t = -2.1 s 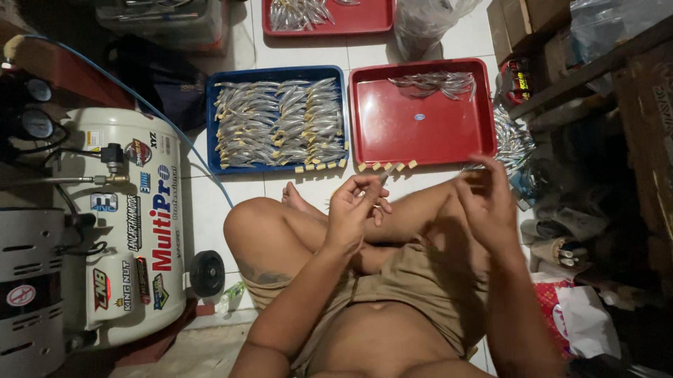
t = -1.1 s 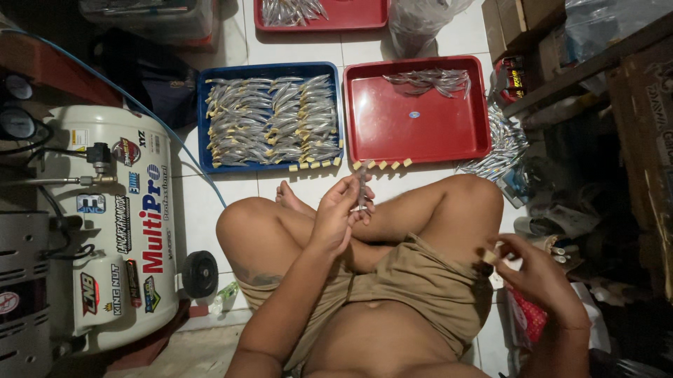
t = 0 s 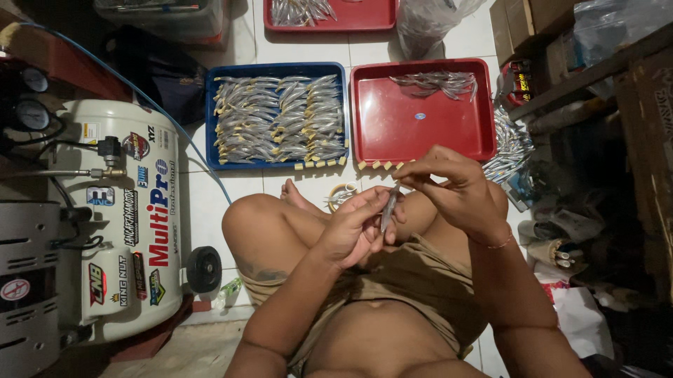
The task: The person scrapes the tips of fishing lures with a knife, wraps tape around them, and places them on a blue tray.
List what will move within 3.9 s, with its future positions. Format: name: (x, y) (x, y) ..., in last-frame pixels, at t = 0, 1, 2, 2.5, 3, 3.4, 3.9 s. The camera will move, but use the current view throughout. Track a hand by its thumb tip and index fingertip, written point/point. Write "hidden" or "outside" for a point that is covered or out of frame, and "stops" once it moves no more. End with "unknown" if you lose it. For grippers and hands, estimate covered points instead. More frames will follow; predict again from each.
silver fishing lure: (389, 208) (390, 208) (377, 188) (377, 192) (379, 191) (387, 197) (381, 193)
piece of yellow masking tape: (399, 181) (399, 183) (393, 167) (390, 168) (394, 173) (402, 187) (399, 177)
left hand: (384, 200)/(398, 203) (391, 199)/(400, 202) (388, 191)/(388, 181) (393, 199)/(384, 188) (396, 199)/(393, 192) (400, 205)/(397, 200) (390, 199)/(389, 187)
right hand: (399, 186)/(395, 181) (396, 188)/(394, 178) (406, 188)/(399, 193) (399, 176)/(413, 181) (421, 168)/(448, 158) (401, 181)/(421, 167) (391, 186)/(424, 164)

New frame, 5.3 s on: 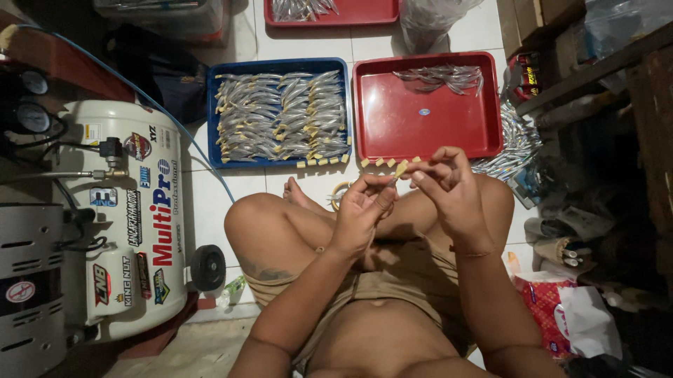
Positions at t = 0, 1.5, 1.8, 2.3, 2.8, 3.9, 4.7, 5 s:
silver fishing lure: (383, 190) (382, 204) (381, 205) (381, 209) (380, 195) (226, 123) hidden hidden
silver fishing lure: hidden hidden hidden hidden hidden hidden (359, 140) (346, 169)
piece of yellow masking tape: (401, 169) (403, 177) (402, 178) (402, 183) (380, 174) (215, 118) hidden hidden
left hand: (395, 196)/(393, 185) (385, 192)/(399, 200) (384, 194)/(400, 202) (385, 198)/(400, 205) (379, 185)/(387, 178) (214, 113)/(214, 111) (350, 148)/(357, 149) (348, 161)/(357, 158)
right hand: (415, 180)/(436, 162) (416, 166)/(416, 147) (404, 176)/(412, 145) (409, 181)/(418, 175) (383, 214)/(395, 194) (429, 89)/(423, 78) (369, 143)/(364, 135) (413, 119)/(417, 111)

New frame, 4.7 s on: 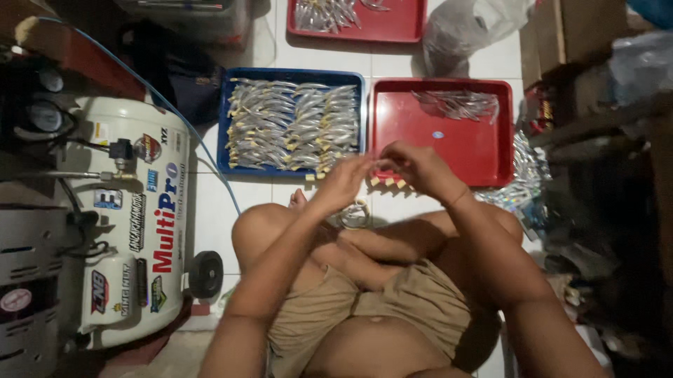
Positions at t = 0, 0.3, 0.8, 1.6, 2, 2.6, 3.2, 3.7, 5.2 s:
silver fishing lure: (376, 163) (360, 190) (391, 216) (398, 239) (396, 223) (392, 239) (390, 238) (390, 237) (384, 215)
piece of yellow masking tape: (426, 183) (426, 183) (427, 180) (438, 157) (437, 166) (408, 220) (405, 224) (409, 214) (398, 199)
left hand: (367, 170)/(373, 171) (363, 183)/(372, 179) (393, 217)/(401, 211) (395, 240)/(409, 239) (392, 219)/(401, 218) (394, 229)/(406, 233) (393, 227)/(400, 232) (393, 226)/(400, 231) (395, 221)/(390, 210)
right hand: (386, 167)/(382, 158) (432, 147)/(437, 139) (420, 187)/(434, 184) (429, 157)/(433, 147) (434, 179)/(442, 152) (406, 225)/(406, 220) (404, 225)/(403, 218) (404, 228)/(417, 185) (404, 205)/(416, 196)

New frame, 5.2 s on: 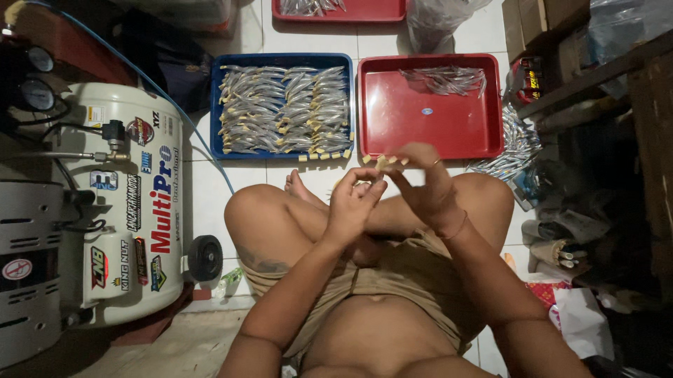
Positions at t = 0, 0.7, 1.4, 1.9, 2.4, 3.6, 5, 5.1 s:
silver fishing lure: (372, 183) (374, 185) (373, 184) (375, 183) (379, 182) (377, 196) (371, 188) (371, 183)
piece of yellow masking tape: (385, 164) (389, 168) (389, 165) (393, 166) (391, 163) (388, 171) (370, 166) (366, 169)
left hand: (383, 187)/(378, 178) (389, 193)/(384, 184) (385, 188)/(379, 178) (388, 189)/(383, 180) (392, 191)/(386, 183) (378, 184)/(389, 189) (370, 177)/(372, 170) (368, 178)/(371, 169)
right hand: (389, 168)/(399, 156) (397, 170)/(411, 150) (392, 178)/(413, 158) (396, 179)/(422, 166) (394, 170)/(415, 154) (396, 166)/(403, 145) (378, 200)/(385, 181) (379, 198)/(387, 176)

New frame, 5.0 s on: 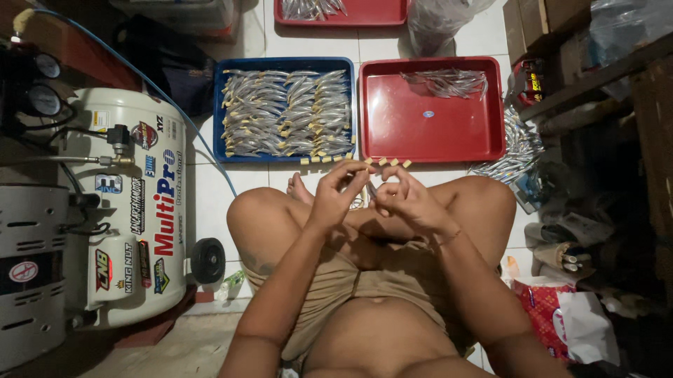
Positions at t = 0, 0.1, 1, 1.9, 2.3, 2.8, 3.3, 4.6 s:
silver fishing lure: (371, 190) (371, 185) (234, 124) hidden hidden hidden hidden hidden
silver fishing lure: hidden hidden hidden (368, 106) (317, 135) (316, 143) (331, 141) (393, 178)
piece of yellow masking tape: (370, 169) (366, 172) (222, 118) hidden hidden hidden hidden hidden
piece of yellow masking tape: (353, 139) (353, 139) (353, 139) (353, 139) (353, 139) (351, 138) (370, 133) (419, 160)
left hand: (369, 180)/(372, 173) (368, 180)/(371, 172) (220, 114)/(219, 111) (337, 124)/(338, 117) (322, 130)/(324, 123) (321, 136)/(327, 143) (340, 135)/(337, 129) (391, 175)/(403, 175)
right hand: (378, 203)/(385, 183) (379, 200)/(388, 178) (424, 101)/(433, 74) (370, 117)/(370, 98) (342, 127)/(362, 115) (351, 136)/(355, 125) (367, 143)/(370, 131) (419, 166)/(423, 159)

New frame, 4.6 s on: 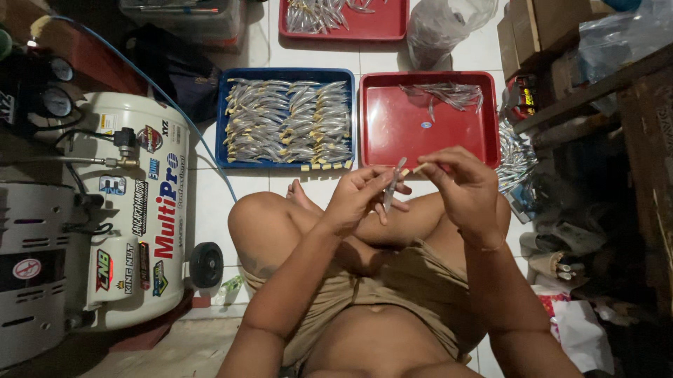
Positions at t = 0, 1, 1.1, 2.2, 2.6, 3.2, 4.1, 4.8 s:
silver fishing lure: (392, 185) (386, 199) (386, 198) (374, 181) (374, 185) stops
piece of yellow masking tape: (417, 168) (397, 175) (396, 174) (391, 162) (389, 162) (395, 167) stops
left hand: (390, 181)/(402, 182) (391, 186)/(398, 193) (390, 187)/(398, 193) (386, 181)/(385, 175) (392, 186)/(386, 179) stops
right hand: (418, 173)/(421, 166) (398, 177)/(397, 171) (398, 177)/(399, 170) (403, 181)/(396, 182) (403, 167)/(402, 172) (407, 173)/(426, 157) (386, 180)/(418, 156) (399, 180)/(421, 171)

